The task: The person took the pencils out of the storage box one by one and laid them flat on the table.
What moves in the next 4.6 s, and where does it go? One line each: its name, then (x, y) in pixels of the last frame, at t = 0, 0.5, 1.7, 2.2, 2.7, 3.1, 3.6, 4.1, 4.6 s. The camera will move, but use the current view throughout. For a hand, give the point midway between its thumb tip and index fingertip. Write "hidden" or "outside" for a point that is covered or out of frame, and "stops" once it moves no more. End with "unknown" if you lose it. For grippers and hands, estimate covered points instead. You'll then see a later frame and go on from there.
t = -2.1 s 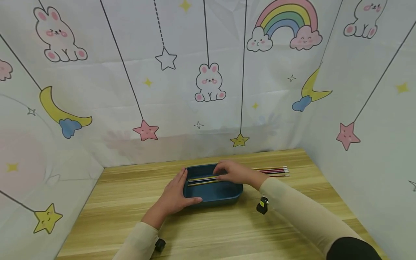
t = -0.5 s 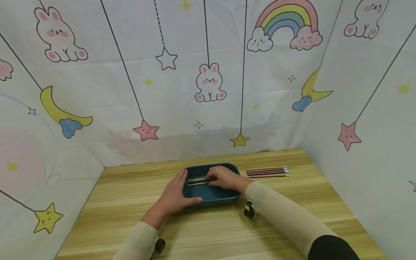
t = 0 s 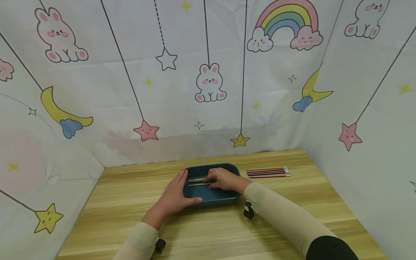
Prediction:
yellow striped pencil: (210, 183) (210, 186) (210, 183) (212, 179) (226, 174) (236, 172) (250, 170) (262, 170) (269, 170)
right hand: (202, 184) (202, 186) (202, 182) (205, 179) (219, 173) (230, 171) (244, 169) (255, 169) (263, 170)

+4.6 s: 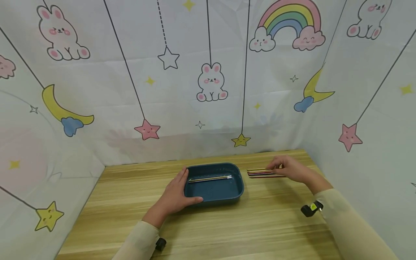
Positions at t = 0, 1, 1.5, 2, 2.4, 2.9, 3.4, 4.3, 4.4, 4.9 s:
yellow striped pencil: (270, 170) (271, 176) stops
right hand: (263, 170) (264, 176) (264, 177) (263, 177) (263, 177) (263, 176) (261, 175) (242, 170) (240, 171) (226, 173)

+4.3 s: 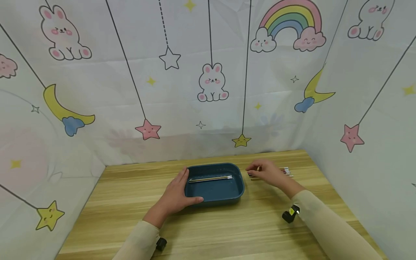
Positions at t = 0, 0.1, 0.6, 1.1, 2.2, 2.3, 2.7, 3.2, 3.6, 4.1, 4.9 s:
right hand: (243, 171) (240, 171) (226, 173) (214, 175) (204, 180) (204, 181) (204, 181) (204, 183) (203, 185) stops

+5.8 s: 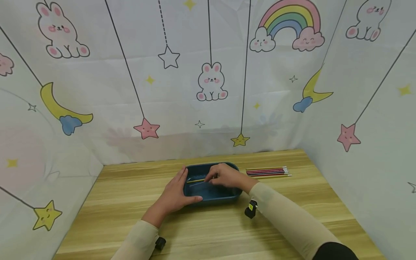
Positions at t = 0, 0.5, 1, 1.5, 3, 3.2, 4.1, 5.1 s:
dark blue striped pencil: (210, 181) (216, 178) (227, 176) (240, 172) (264, 171) (267, 171) (271, 178) (271, 180)
right hand: (204, 181) (213, 177) (223, 176) (234, 173) (256, 171) (259, 171) (263, 176) (261, 178)

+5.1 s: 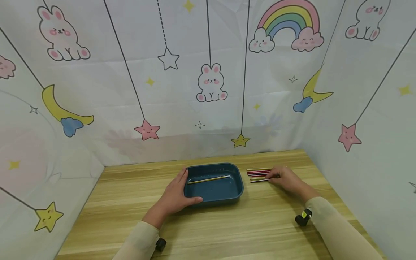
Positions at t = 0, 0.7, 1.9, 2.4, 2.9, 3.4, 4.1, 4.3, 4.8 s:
right hand: (262, 179) (261, 179) (258, 175) (243, 172) (227, 171) (216, 171) (204, 176) (203, 177) (202, 179)

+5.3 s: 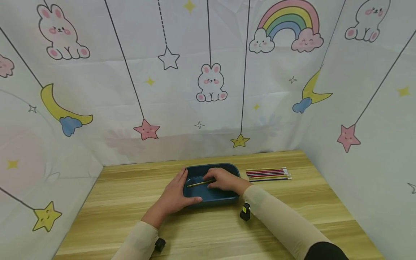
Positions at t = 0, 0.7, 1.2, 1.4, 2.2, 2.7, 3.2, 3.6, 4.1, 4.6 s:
yellow striped pencil: (209, 182) (209, 186) (210, 186) (210, 186) (210, 185) (213, 181) (223, 177) (237, 176) (250, 175) (261, 174)
right hand: (201, 183) (201, 186) (201, 187) (201, 187) (202, 185) (205, 181) (217, 178) (229, 176) (243, 174) (252, 173)

